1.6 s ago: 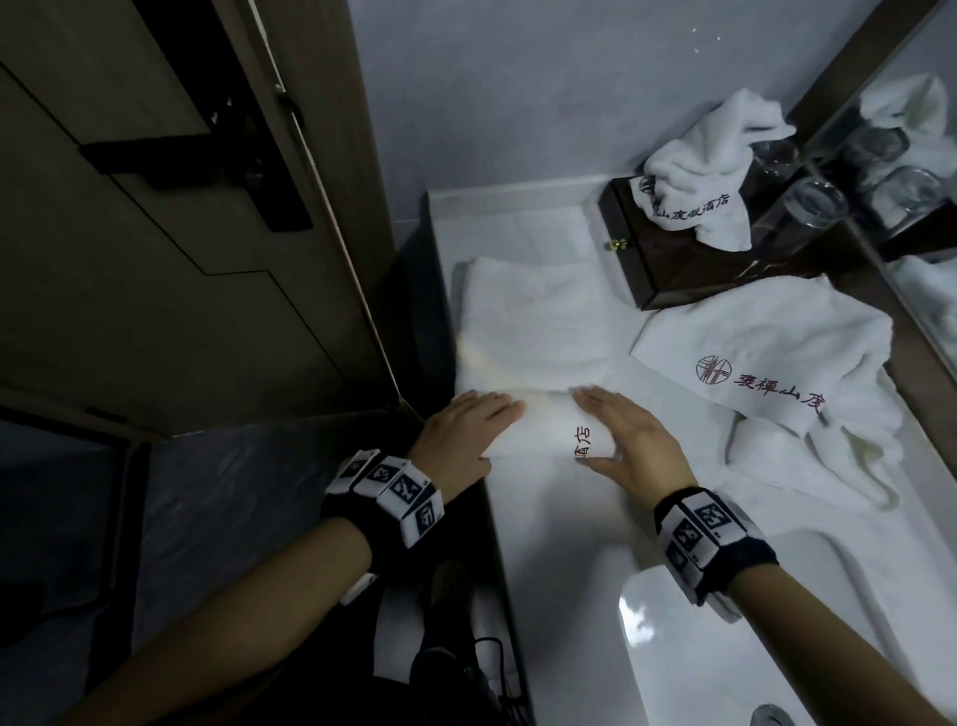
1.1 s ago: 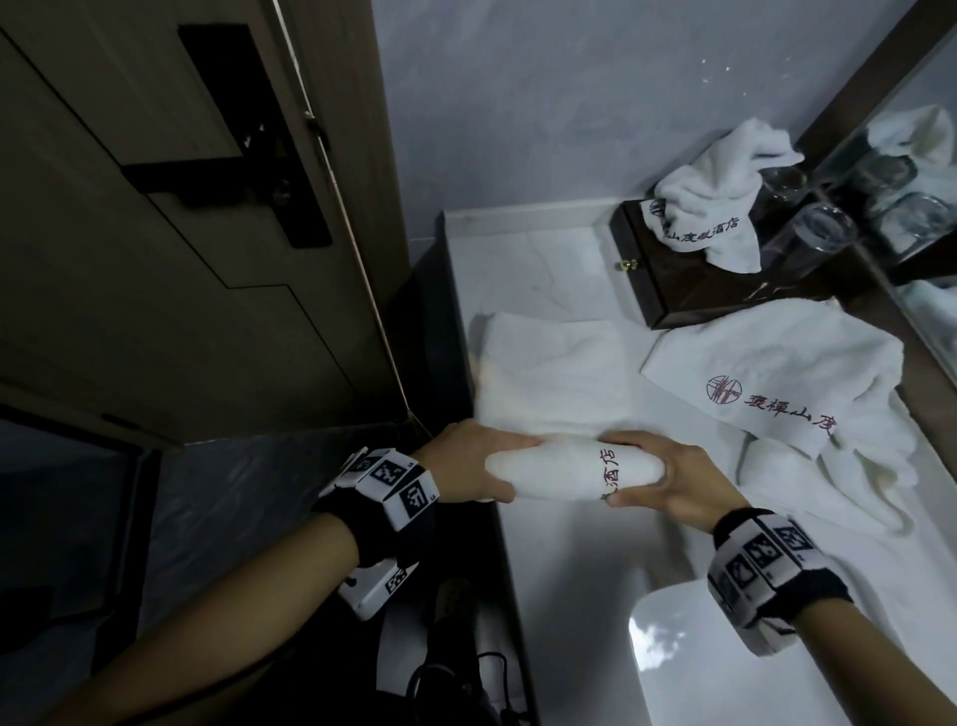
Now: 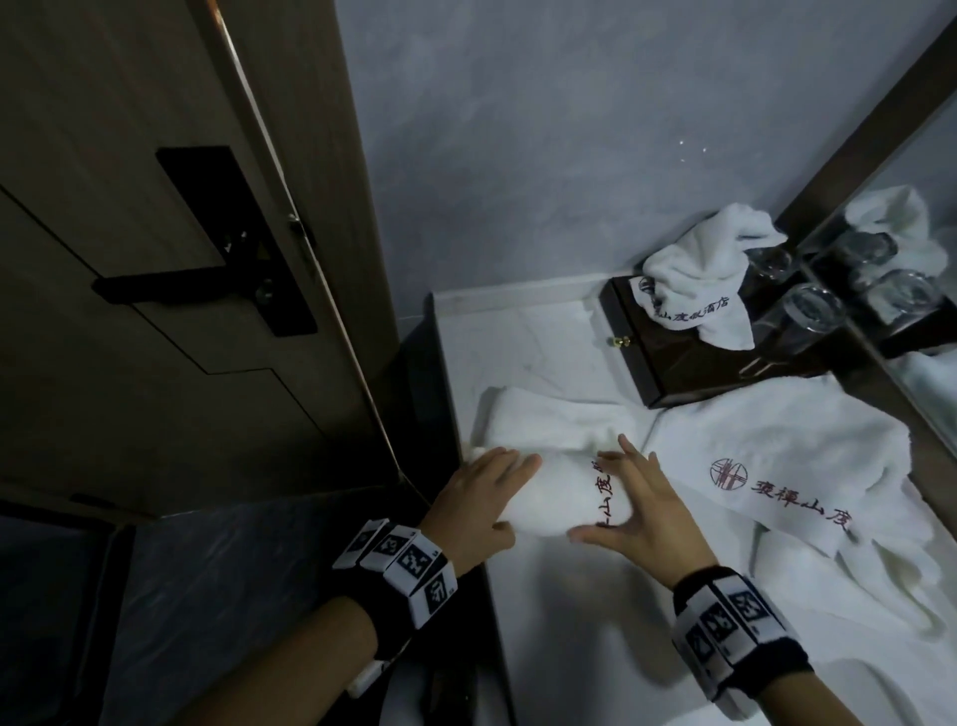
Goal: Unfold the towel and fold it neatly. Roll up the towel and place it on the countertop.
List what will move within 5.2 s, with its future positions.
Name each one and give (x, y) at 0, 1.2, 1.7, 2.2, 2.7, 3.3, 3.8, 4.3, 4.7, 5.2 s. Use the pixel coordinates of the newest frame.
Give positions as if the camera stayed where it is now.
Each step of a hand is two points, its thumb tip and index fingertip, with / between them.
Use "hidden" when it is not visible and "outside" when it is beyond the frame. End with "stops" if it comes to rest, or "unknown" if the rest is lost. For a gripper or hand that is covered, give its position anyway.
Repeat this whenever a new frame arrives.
white towel with red lettering: (556, 476) (574, 392) (558, 360) (518, 352) (503, 400) (526, 373) (550, 306) (556, 290) (548, 296) (548, 296)
white towel with red lettering: (800, 479) (800, 479) (800, 479) (800, 479) (800, 479) (800, 479) (800, 479) (800, 479) (800, 479) (793, 453)
left hand: (509, 517)/(534, 447) (533, 435)/(546, 365) (550, 407)/(498, 352) (513, 389)/(515, 337) (521, 404)/(505, 327) (504, 386)/(505, 371) (510, 343)/(505, 359) (507, 341)/(505, 343) (536, 405)/(543, 398) (671, 490)/(727, 457)
right hand: (569, 542)/(590, 467) (565, 419)/(607, 363) (553, 417)/(608, 406) (581, 342)/(587, 312) (556, 318)/(513, 335) (558, 323)/(556, 347) (581, 287)/(595, 334) (596, 290)/(582, 333) (644, 389)/(637, 383) (738, 512)/(803, 438)

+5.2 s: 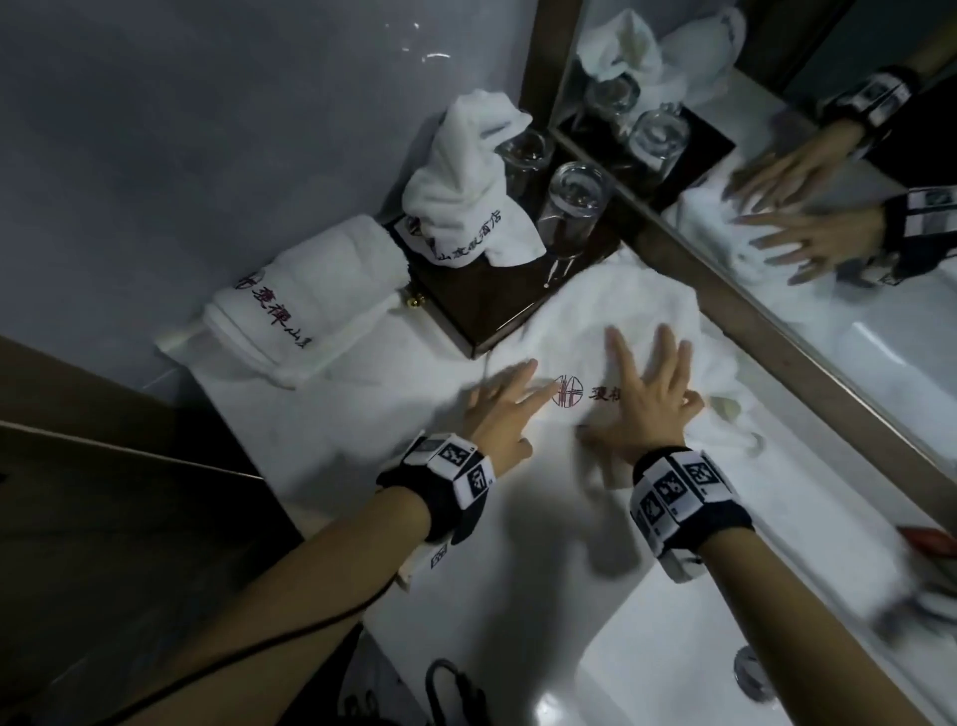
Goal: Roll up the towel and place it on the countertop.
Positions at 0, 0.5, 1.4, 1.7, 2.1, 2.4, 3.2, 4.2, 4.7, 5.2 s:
white towel with red lettering: (613, 344) (577, 389) (330, 436) (341, 416) (339, 427) (358, 427) (340, 440) (415, 512) (402, 511) (387, 548)
left hand: (518, 439)/(557, 381) (543, 476)/(527, 374) (177, 380)/(246, 382) (351, 513)/(330, 425) (207, 322)/(237, 326) (334, 481)/(319, 392) (367, 542)/(319, 451) (265, 497)/(258, 477) (258, 386)/(259, 397) (252, 466)/(233, 413)
right hand: (584, 428)/(613, 331) (555, 420)/(570, 397) (333, 474)/(339, 395) (299, 404)/(296, 370) (363, 363)/(415, 216) (384, 533)/(415, 426) (415, 439)/(441, 436) (511, 460)/(520, 460) (304, 412)/(333, 357) (314, 426)/(323, 423)

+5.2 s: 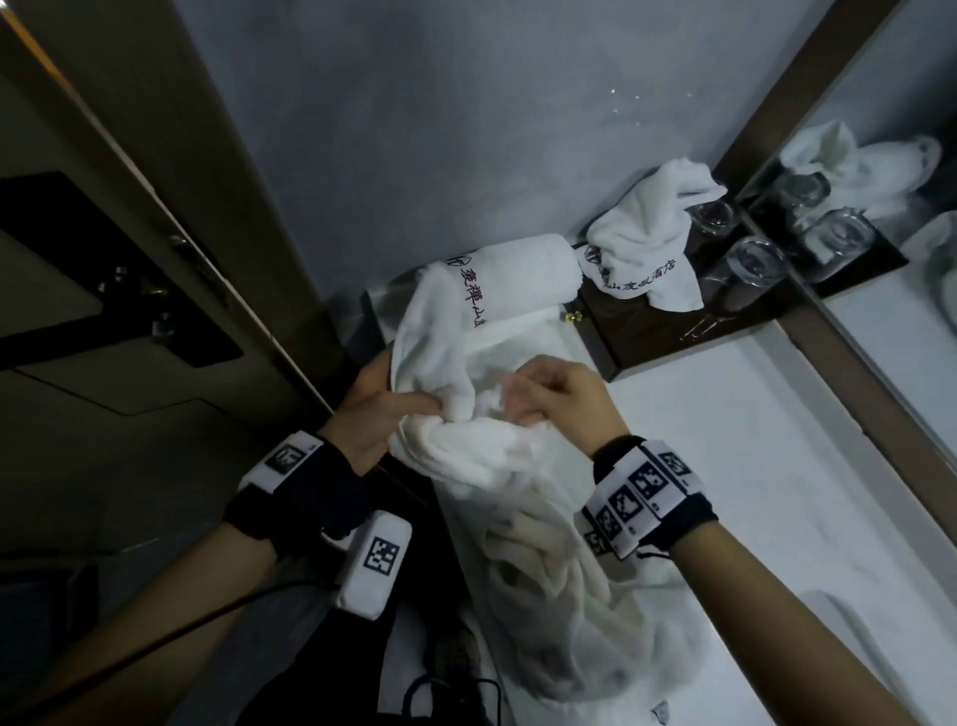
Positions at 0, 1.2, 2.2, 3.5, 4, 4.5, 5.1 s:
white towel with red lettering: (523, 509) (548, 451) (563, 493) (553, 479) (563, 510) (546, 501) (548, 518)
left hand: (443, 402)/(446, 356) (422, 329)/(397, 288) (525, 656)/(512, 546) (541, 654)/(530, 569) (546, 681)/(532, 660) (478, 501)/(457, 463) (417, 449)/(398, 417)
right hand: (499, 387)/(505, 387) (625, 311)/(618, 264) (643, 601)/(661, 575) (638, 607)/(665, 516) (659, 607)/(657, 599) (646, 482)/(632, 441) (681, 437)/(695, 417)

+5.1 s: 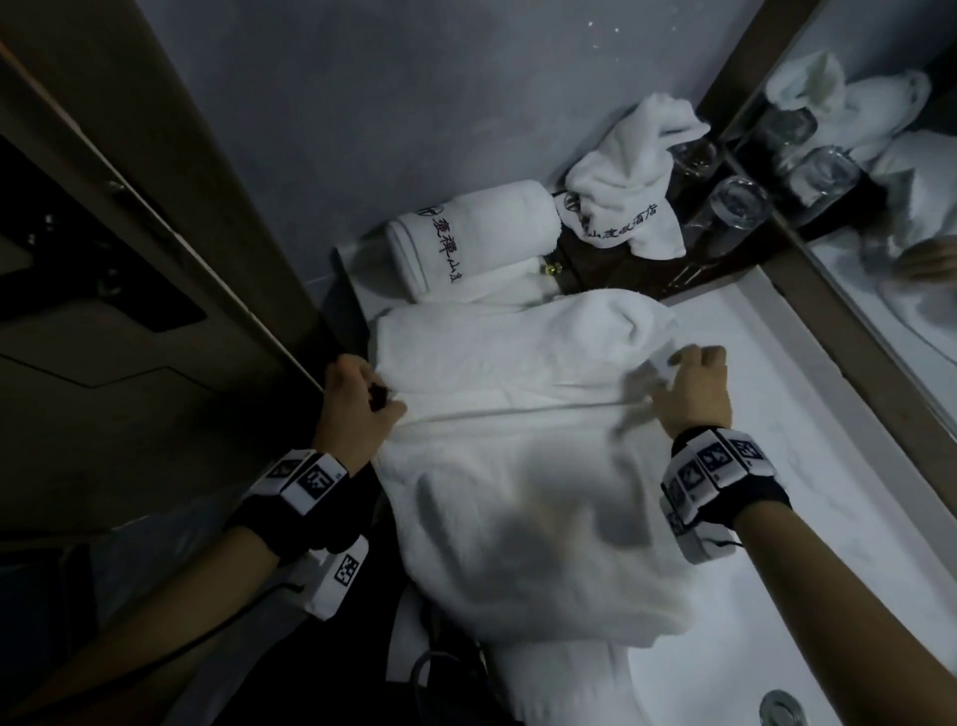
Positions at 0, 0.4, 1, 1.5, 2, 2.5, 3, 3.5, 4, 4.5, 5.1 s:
white towel with red lettering: (531, 472) (518, 472) (540, 421) (550, 454) (553, 453) (560, 444) (569, 475) (560, 473) (557, 474) (529, 353) (518, 355)
left hand: (395, 408)/(373, 375) (421, 372)/(401, 359) (419, 272)/(390, 228) (465, 383)/(460, 316) (456, 391)/(455, 306) (481, 480)/(482, 468) (500, 564)/(496, 544) (392, 366)/(383, 349) (442, 341)/(433, 349) (410, 249)/(403, 211) (462, 424)/(466, 393)
right hand: (662, 385)/(676, 365) (601, 358)/(609, 319) (634, 284)/(660, 242) (657, 404)/(650, 386) (693, 444)/(662, 441) (748, 466)/(713, 446) (758, 522)/(734, 485) (752, 406)/(715, 377) (639, 335)/(642, 335) (669, 283)/(688, 258) (626, 423)/(636, 437)

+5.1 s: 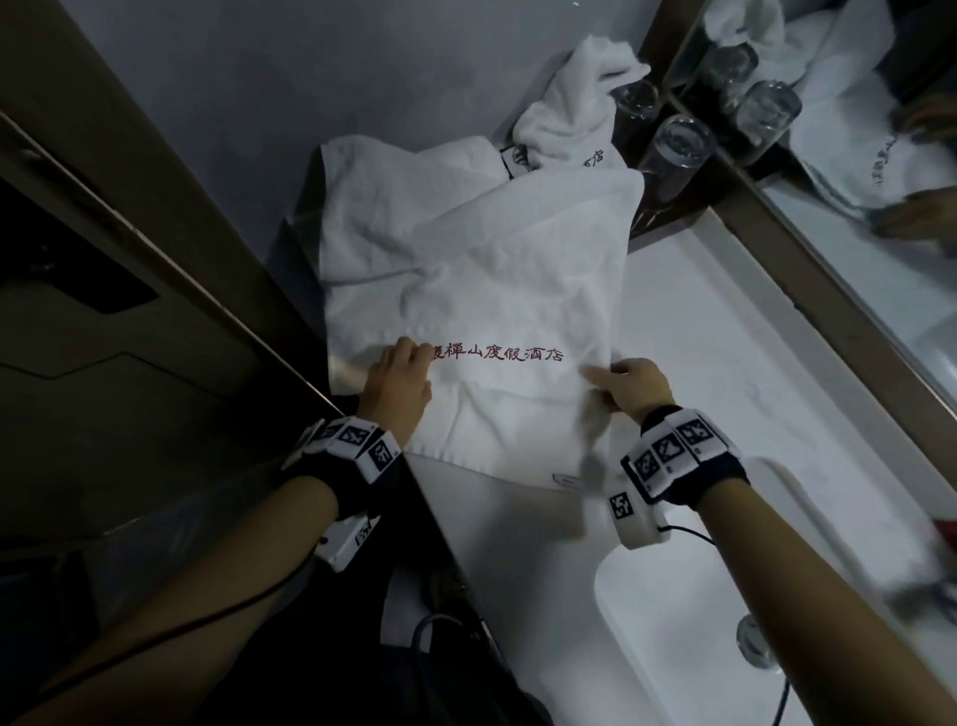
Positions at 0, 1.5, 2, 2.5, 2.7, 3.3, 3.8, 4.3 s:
white towel with red lettering: (478, 314) (495, 334) (523, 357) (525, 362) (523, 366) (526, 394) (525, 399) (521, 382)
left hand: (425, 383)/(427, 353) (465, 470)/(528, 408) (395, 481)/(454, 430) (413, 488)/(397, 459) (410, 451)/(418, 451) (364, 411)/(346, 391) (398, 303)/(383, 296) (354, 208)/(345, 204)
right hand: (586, 369)/(597, 383) (650, 421)/(668, 408) (693, 428)/(705, 420) (686, 427)/(699, 433) (676, 429)/(696, 432) (668, 400)/(698, 402) (667, 262)/(667, 315) (676, 262)/(674, 253)

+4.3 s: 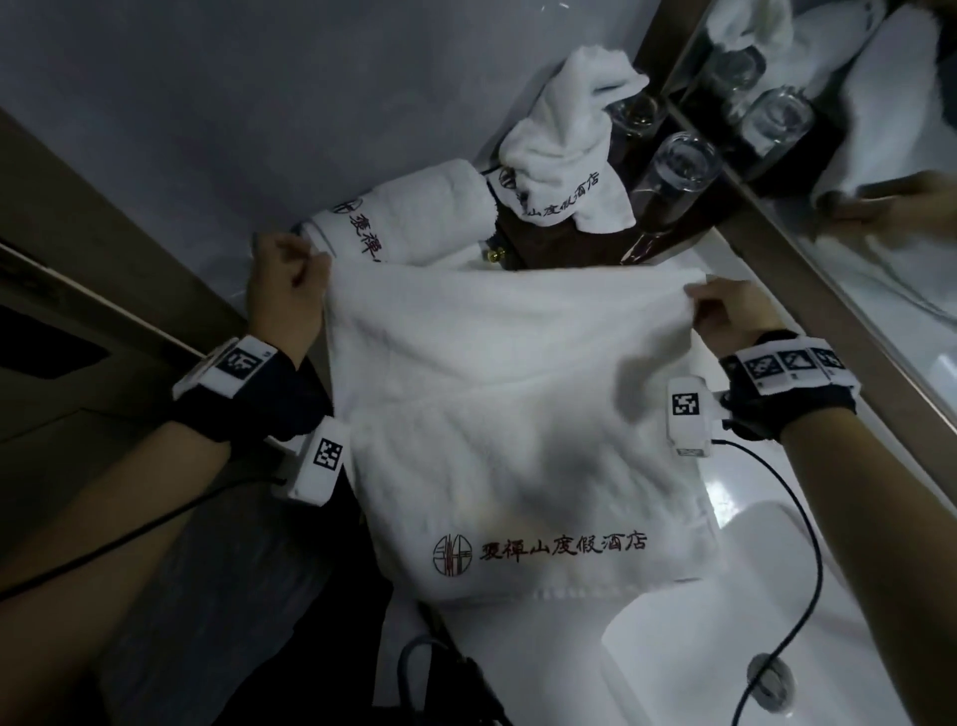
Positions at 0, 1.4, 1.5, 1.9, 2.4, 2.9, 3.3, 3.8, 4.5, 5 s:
white towel with red lettering: (516, 427) (522, 427) (520, 418) (519, 409) (540, 369) (537, 477) (523, 468) (530, 471) (525, 473) (527, 480)
left hand: (323, 252)/(312, 249) (345, 301)/(334, 287) (328, 283)/(321, 275) (343, 247)/(354, 243) (289, 390)/(303, 419) (376, 568)/(384, 547) (383, 365)/(393, 351) (383, 341)/(389, 327) (380, 341)/(372, 335) (362, 348)/(351, 352)
right hand: (681, 294)/(679, 287) (645, 297)/(660, 295) (662, 287)/(672, 288) (661, 242)/(642, 247) (823, 317)/(811, 323) (712, 563)/(717, 520) (655, 362)/(654, 346) (631, 343)/(634, 324) (652, 322)/(669, 332) (657, 333)/(664, 337)

